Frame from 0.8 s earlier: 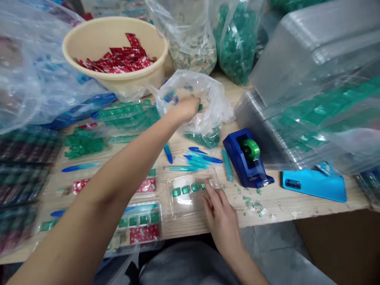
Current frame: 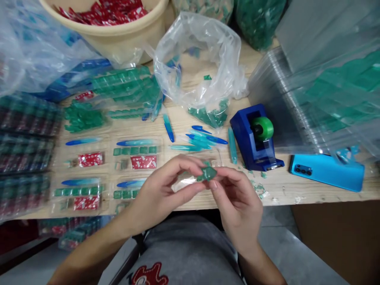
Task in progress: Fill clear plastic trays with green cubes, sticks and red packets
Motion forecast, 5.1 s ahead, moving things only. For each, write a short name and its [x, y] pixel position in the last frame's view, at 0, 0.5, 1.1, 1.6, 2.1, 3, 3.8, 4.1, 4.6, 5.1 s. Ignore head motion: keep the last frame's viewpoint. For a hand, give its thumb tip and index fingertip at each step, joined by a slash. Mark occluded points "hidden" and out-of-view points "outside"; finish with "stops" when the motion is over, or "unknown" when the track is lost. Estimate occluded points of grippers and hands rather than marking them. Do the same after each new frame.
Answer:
small green cube: [208, 173] [204, 178] [203, 189] hidden hidden hidden [216, 164] [216, 164] [218, 163] [219, 159]
clear plastic tray with green cubes: [195, 169] [195, 169] [195, 169] [195, 169] [195, 169] [195, 169] [201, 177] [197, 181] [199, 187] [202, 187]
left hand: [199, 182]/[202, 177] [194, 189]/[202, 184] [193, 195]/[198, 197] [215, 172]/[217, 172] [220, 170]/[222, 167] [216, 173]/[226, 166] [198, 194]/[196, 193] [194, 188]/[192, 195] [196, 199]/[191, 204] [187, 193]/[187, 202]
right hand: [208, 181]/[212, 169] [206, 187]/[205, 179] [210, 190]/[206, 188] [224, 194]/[218, 187] [220, 192]/[214, 187] [221, 190]/[214, 188] [236, 194]/[232, 188] [232, 200]/[227, 194] [202, 199]/[199, 196] [203, 198]/[201, 192]

